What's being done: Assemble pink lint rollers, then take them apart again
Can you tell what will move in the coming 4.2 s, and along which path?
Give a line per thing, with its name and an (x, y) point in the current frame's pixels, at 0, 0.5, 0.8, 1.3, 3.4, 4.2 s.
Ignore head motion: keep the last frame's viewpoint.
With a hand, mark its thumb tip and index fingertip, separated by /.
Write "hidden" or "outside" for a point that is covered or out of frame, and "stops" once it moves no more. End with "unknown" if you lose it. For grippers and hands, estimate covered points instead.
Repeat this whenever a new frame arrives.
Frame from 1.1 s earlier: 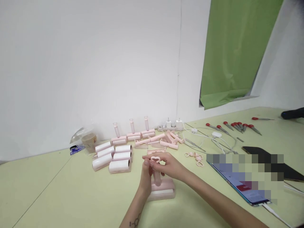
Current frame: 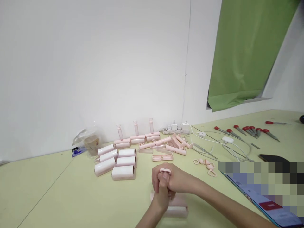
pink lint roller with clear cover: (172, 205) (173, 204) (172, 211) (172, 227) (177, 223) (156, 171)
pink heart-loop handle cap: (165, 171) (166, 170) (161, 170) (166, 176) (170, 191) (172, 139)
left hand: (167, 169)/(166, 190) (167, 173)/(167, 188) (159, 178)/(169, 187) (152, 176)/(171, 191) (164, 196)/(174, 211) (136, 155)/(133, 151)
right hand: (162, 182)/(158, 190) (159, 182)/(157, 191) (158, 168)/(151, 178) (158, 184)/(157, 181) (163, 199)/(155, 196) (164, 180)/(159, 164)

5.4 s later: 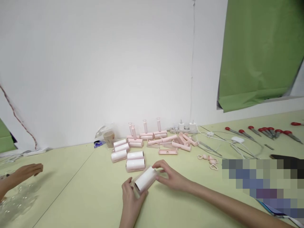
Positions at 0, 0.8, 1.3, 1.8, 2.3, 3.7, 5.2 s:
white adhesive roll: (145, 179) (178, 161) (185, 154) (177, 163) (166, 207) (174, 183) (161, 172)
translucent pink roller cover: (147, 184) (162, 159) (163, 170) (172, 172) stops
round pink roll end plug: hidden hidden (178, 155) (169, 166) hidden (163, 171) (161, 158)
round pink roll end plug: hidden hidden hidden (171, 172) hidden hidden (162, 188)
left hand: (143, 188)/(132, 178) (159, 148)/(157, 146) (160, 175)/(155, 164) (169, 169)/(170, 161) (161, 168)/(163, 166) (168, 170)/(165, 166) (157, 158)/(159, 155)
right hand: (158, 176)/(153, 169) (177, 155)/(171, 158) (181, 151)/(180, 151) (175, 160)/(170, 160) (167, 220)/(159, 199) (169, 188)/(167, 187) (167, 192)/(156, 160)

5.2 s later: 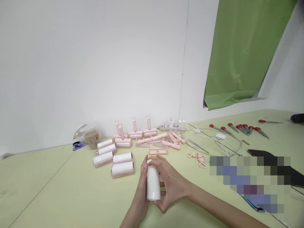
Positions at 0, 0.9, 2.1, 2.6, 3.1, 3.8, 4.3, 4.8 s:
white adhesive roll: (153, 181) (132, 174) (150, 179) hidden hidden (162, 179) (162, 184) (161, 186)
translucent pink roller cover: (162, 174) (162, 174) (162, 174) (162, 174) (162, 174) (163, 185) (162, 188) (162, 190)
pink roller frame: (158, 151) (157, 145) (159, 181) hidden hidden (159, 171) (160, 177) (160, 179)
round pink roll end plug: (153, 199) (140, 186) hidden hidden hidden hidden hidden hidden
left hand: (147, 163)/(149, 158) (129, 161)/(131, 161) (160, 186)/(154, 165) unknown
right hand: (158, 203)/(147, 166) (153, 146)/(150, 143) (164, 183)/(157, 173) unknown

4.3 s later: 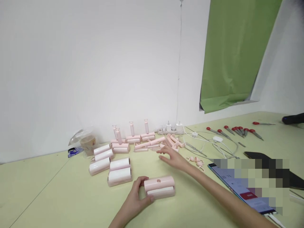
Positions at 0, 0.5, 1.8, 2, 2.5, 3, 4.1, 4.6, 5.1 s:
white adhesive roll: (161, 191) (160, 193) (161, 195) (161, 195) (163, 196) (162, 195) (166, 204) (160, 191) (155, 182)
translucent pink roller cover: (161, 195) (161, 197) (162, 200) (162, 200) (163, 200) (163, 200) (165, 207) (159, 194) (155, 185)
pink roller frame: (159, 183) (159, 186) (160, 186) (160, 186) (162, 187) (162, 188) (166, 194) (160, 183) (155, 175)
translucent pink handle tube: (156, 149) (156, 153) (158, 173) (158, 173) (159, 175) (159, 176) (159, 179) (156, 170) (154, 163)
pink heart-loop handle cap: (190, 159) (190, 159) (190, 159) (190, 160) (157, 159) (157, 162) (159, 166) stops
left hand: (151, 198)/(148, 180) (151, 202)/(148, 184) (153, 203)/(142, 174) (161, 178)/(145, 155) (149, 165)/(163, 177) (153, 165)/(163, 179) (149, 160)/(157, 177) (149, 167)/(149, 174) (152, 169)/(163, 177)
right hand: (161, 157)/(158, 154) (159, 157)/(158, 153) (177, 153)/(175, 154) (191, 162)/(180, 157) (157, 159)/(153, 153) (155, 164)/(157, 163) (155, 168)/(150, 164) (147, 171)/(139, 178) (159, 176)/(151, 158)

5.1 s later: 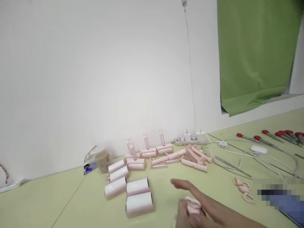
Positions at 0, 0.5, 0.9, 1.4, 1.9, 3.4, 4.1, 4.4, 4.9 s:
white adhesive roll: (189, 221) (181, 207) (159, 178) (165, 183) stops
translucent pink roller cover: outside (182, 213) (159, 183) (166, 189) stops
pink roller frame: (186, 206) (178, 195) (158, 170) stops
translucent pink handle tube: (183, 189) (178, 180) (156, 160) stops
pink heart-loop handle cap: (193, 204) (177, 168) (154, 150) stops
white adhesive roll: (140, 203) (141, 204) (142, 204) (183, 218) (195, 207) (198, 227) outside outside outside
translucent pink roller cover: (140, 212) (142, 213) (143, 214) (186, 227) (176, 208) (179, 227) outside stops
round pink roll end plug: hidden hidden hidden hidden hidden outside (191, 219) (189, 215) (189, 221)
round pink roll end plug: hidden hidden hidden hidden hidden outside (197, 221) (197, 211) (204, 219)
left hand: (182, 200)/(199, 211) (149, 205)/(131, 190) (139, 218)/(130, 208) (178, 194)/(174, 191) (165, 181)/(164, 175) (173, 227)/(165, 212) (164, 210)/(175, 207) (191, 221)/(188, 221) (192, 224)/(187, 208)
right hand: (195, 214)/(178, 184) (189, 202)/(182, 195) (162, 174)/(159, 159) (190, 198)/(173, 212) (190, 196)/(183, 200) (192, 218)/(186, 227) (192, 213)/(181, 200) (194, 212)/(184, 209) (204, 219)/(189, 216)

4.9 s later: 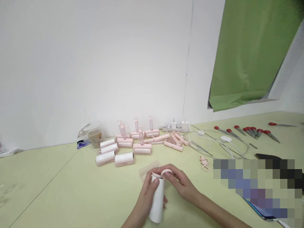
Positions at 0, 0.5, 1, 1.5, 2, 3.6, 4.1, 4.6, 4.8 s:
white adhesive roll: (157, 199) (152, 192) (146, 168) (142, 168) (140, 167) (153, 177) (154, 192) (146, 194) (149, 187)
pink roller frame: (173, 146) (173, 146) (173, 146) (173, 146) (173, 148) (162, 179) (159, 186) (156, 192) (155, 177)
round pink roll end plug: (157, 175) (149, 170) hidden hidden hidden hidden hidden hidden hidden
round pink roll end plug: (167, 173) (166, 171) (155, 177) (146, 182) (145, 182) hidden hidden hidden hidden
left hand: (158, 177)/(158, 171) (149, 169)/(149, 165) (146, 162)/(151, 160) (134, 154)/(143, 157) (135, 153)/(140, 156) (162, 168)/(151, 157) unknown
right hand: (166, 173)/(157, 172) (166, 169)/(158, 166) (153, 185)/(142, 175) (157, 174)/(146, 164) (173, 150)/(168, 146) (158, 156)/(153, 158) (160, 200)/(163, 203) (162, 211)/(155, 197) (159, 194)/(153, 175)

